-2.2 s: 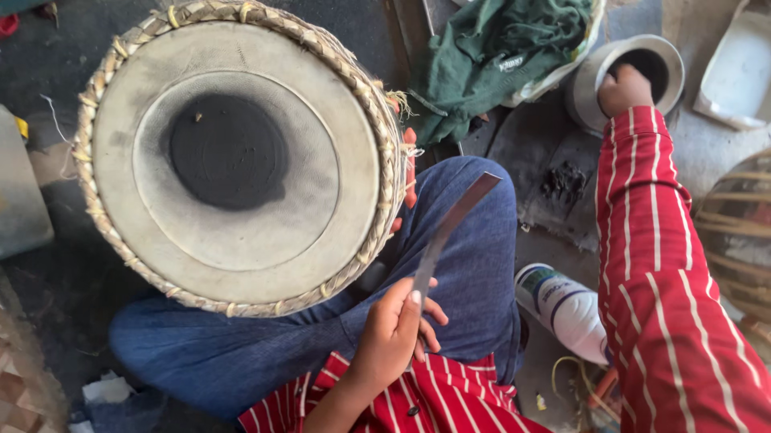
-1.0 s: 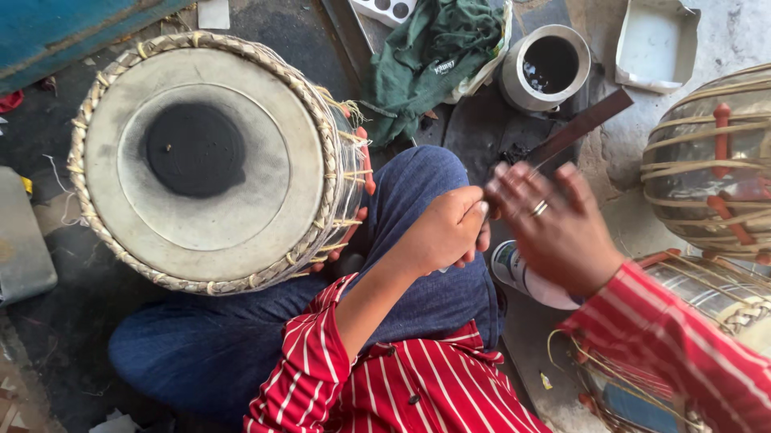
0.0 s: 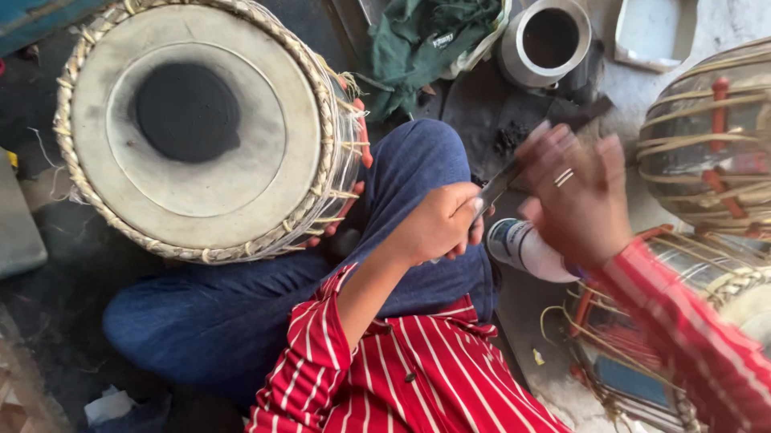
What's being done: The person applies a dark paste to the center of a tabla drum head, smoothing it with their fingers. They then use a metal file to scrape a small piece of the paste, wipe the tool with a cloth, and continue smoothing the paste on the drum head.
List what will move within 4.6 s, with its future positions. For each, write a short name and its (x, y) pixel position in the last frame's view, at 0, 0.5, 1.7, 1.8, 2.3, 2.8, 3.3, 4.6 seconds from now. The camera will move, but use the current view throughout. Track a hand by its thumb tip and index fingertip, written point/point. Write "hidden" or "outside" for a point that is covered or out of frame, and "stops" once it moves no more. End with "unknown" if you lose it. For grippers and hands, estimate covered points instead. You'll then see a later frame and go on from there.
long flexible metal blade: (516, 171) (488, 198) (522, 172) (496, 187) (497, 196) (534, 171) (526, 176) (507, 183)
left hand: (479, 199)/(488, 215) (467, 211)/(472, 231) (463, 216)/(463, 235) (463, 215)/(471, 232) (475, 216)/(483, 232) (476, 218)/(474, 240) (470, 218)/(477, 232) (468, 217)/(479, 231)
right hand: (526, 218)/(519, 168) (503, 230)/(507, 175) (496, 235)/(487, 186) (501, 228)/(501, 175) (507, 230)/(504, 177) (509, 235)/(503, 176) (502, 236)/(499, 182) (524, 199)/(513, 157)

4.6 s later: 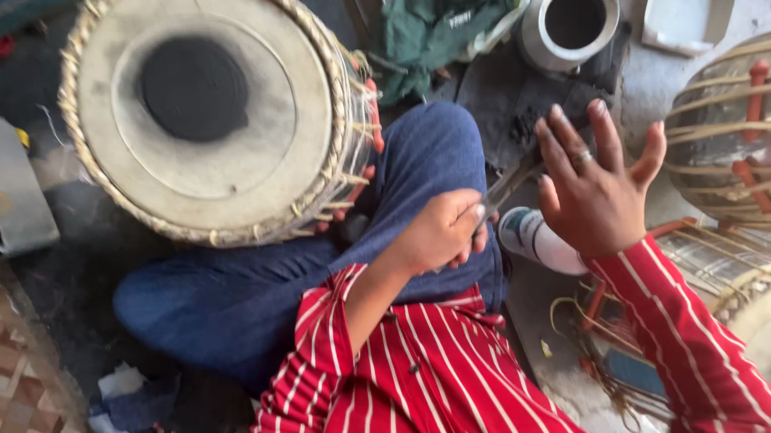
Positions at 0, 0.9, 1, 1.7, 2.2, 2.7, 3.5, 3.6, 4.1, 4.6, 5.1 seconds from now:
long flexible metal blade: (519, 173) (504, 177) (522, 154) (518, 166) (513, 177) (509, 167) (499, 180) (509, 177) (500, 180) (474, 151) (459, 145)
green cloth: (440, 31) (440, 31) (440, 31) (440, 31) (440, 31) (440, 31) (440, 31) (440, 31) (448, 12) (479, 23) (479, 27)
left hand: (478, 207)/(488, 222) (473, 206)/(485, 221) (473, 208)/(485, 222) (473, 208)/(483, 223) (477, 209)/(489, 223) (470, 206)/(484, 219) (470, 207)/(482, 218) (473, 211)/(483, 223) (466, 222)/(477, 229) (471, 147)/(481, 156) (452, 158)/(463, 158)
right hand: (536, 191)/(527, 146) (519, 213)/(509, 167) (522, 210)/(509, 164) (522, 213)/(511, 171) (540, 193)/(521, 160) (532, 193)/(515, 159) (526, 175)/(513, 153) (537, 117)/(530, 84) (447, 63)/(449, 50) (513, 133)/(479, 122) (505, 110)/(500, 99)

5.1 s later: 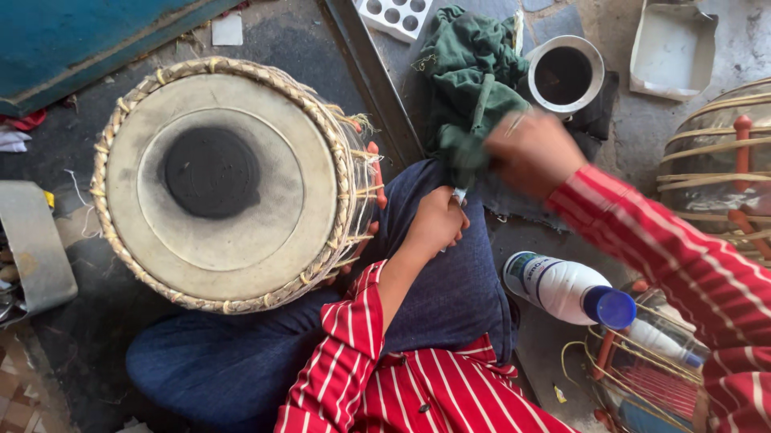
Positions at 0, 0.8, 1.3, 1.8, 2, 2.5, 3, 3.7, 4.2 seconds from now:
long flexible metal blade: (460, 192) hidden hidden (456, 135) (431, 140) (440, 106) (448, 94) (507, 116) (480, 111)
green cloth: (472, 96) (490, 88) (484, 103) (497, 88) (505, 86) (465, 104) (463, 96) (456, 99) (451, 94)
left hand: (454, 205)/(465, 204) (470, 176)/(472, 180) (460, 189)/(460, 189) (415, 212)/(416, 215) (413, 222)/(426, 217) (436, 163)/(450, 166) (436, 152)/(454, 154) (454, 180)/(437, 123) (452, 188)/(437, 142)
right hand: (502, 162)/(497, 152) (499, 184)/(466, 147) (496, 160)/(481, 147) (554, 45)/(557, 38) (556, 35)/(565, 32) (507, 110)/(494, 109) (477, 140)/(466, 131) (469, 146)/(467, 138) (483, 85)/(476, 93)

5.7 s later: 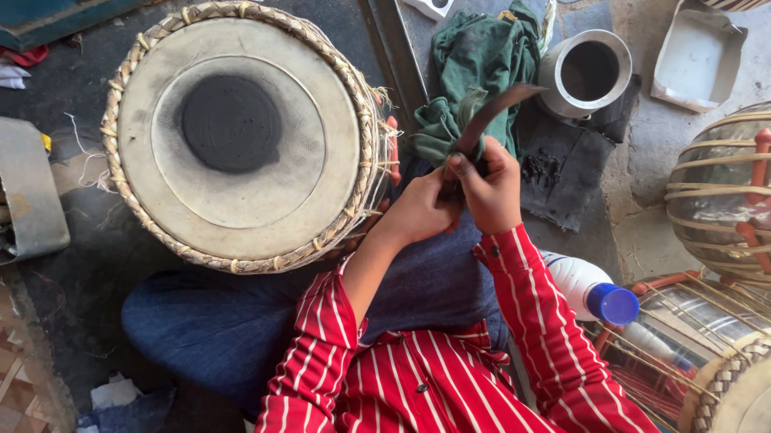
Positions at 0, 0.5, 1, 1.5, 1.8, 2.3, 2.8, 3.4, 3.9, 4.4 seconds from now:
long flexible metal blade: (476, 126) (536, 86) (505, 95) (343, 147) (319, 152) (267, 71) (308, 148) (332, 175) (329, 176) (324, 169)
green cloth: (477, 87) (478, 88) (476, 88) (451, 70) stops
left hand: (460, 200)/(465, 187) (461, 186)/(470, 185) (455, 199)/(456, 219) (293, 271)/(289, 278) (238, 242)/(232, 246) (197, 126)/(183, 103) (224, 190)/(226, 185) (250, 211)/(254, 196) (251, 225)/(253, 208) (245, 211)/(245, 194)
right hand: (454, 156)/(458, 158) (511, 103)/(511, 110) (536, 107)/(555, 98) (537, 116)/(553, 134) (435, 146)/(434, 109) (380, 96)/(363, 71) (409, 181)/(381, 157) (427, 209)/(415, 186) (419, 218)/(403, 191) (413, 203)/(396, 177)

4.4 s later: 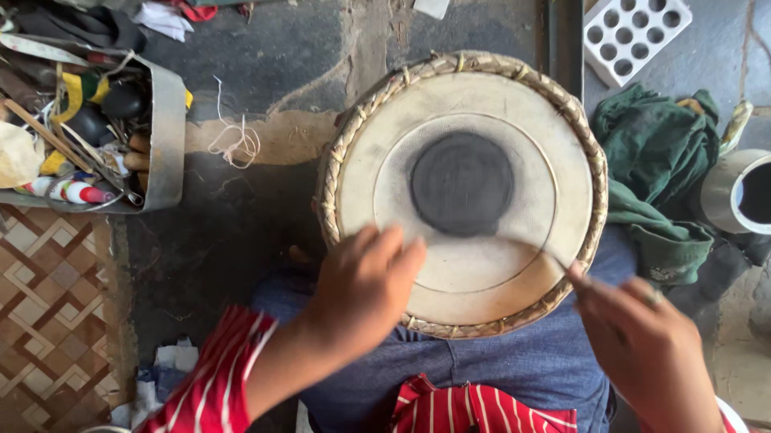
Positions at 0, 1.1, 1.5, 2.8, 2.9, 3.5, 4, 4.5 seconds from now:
long flexible metal blade: (500, 238) (493, 248) (492, 113) (485, 223) (496, 252) (510, 196) (519, 171) (559, 205)
small lump of black paste: hidden hidden hidden hidden hidden (479, 242) (496, 240) (520, 249)
left hand: (410, 258)/(416, 242) (403, 260)/(409, 243) (398, 157)/(408, 135) (410, 282)/(412, 266) (412, 308)/(415, 302) (430, 298)/(427, 297) (466, 313)/(458, 305) (476, 332)/(462, 337)
right hand: (580, 299)/(572, 268) (576, 312)/(566, 275) (575, 188)/(578, 178) (572, 258)/(559, 243) (589, 293)/(569, 266) (495, 291)/(481, 268) (477, 307)/(474, 304) (501, 299)/(504, 302)

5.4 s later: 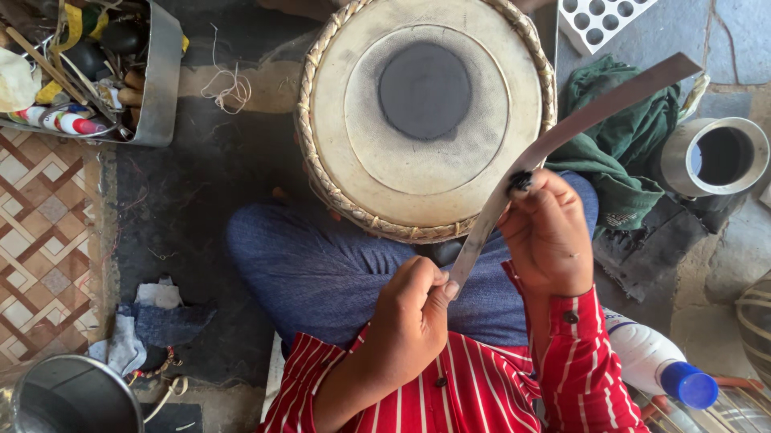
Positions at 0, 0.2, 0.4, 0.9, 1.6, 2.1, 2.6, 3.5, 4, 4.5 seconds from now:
long flexible metal blade: (530, 159) (528, 158) (483, 129) (436, 137) (442, 129) (433, 128) (418, 136) (523, 137) (546, 194) (539, 174)
green cloth: (614, 138) (614, 138) (614, 138) (614, 138) (614, 138) (614, 138) (610, 135) (647, 88) stops
small lump of black paste: (519, 182) (543, 164) (562, 181) (729, 274) hidden hidden hidden hidden hidden hidden
left hand: (454, 282)/(440, 285) (446, 276)/(435, 281) (423, 263)/(417, 267) (398, 260)/(390, 263) (404, 259)/(394, 261) (400, 262)/(388, 264) (393, 259)/(386, 261) (440, 268)/(436, 264) (455, 287)/(457, 279) (449, 276)/(446, 275)
right hand: (523, 188)/(522, 189) (539, 172)/(541, 168) (557, 184)/(558, 156) (748, 278)/(761, 276) (648, 233)/(643, 214) (645, 231)/(655, 227) (600, 232)/(623, 185) (466, 255)/(456, 246) (535, 221)/(529, 218) (550, 231)/(545, 194)

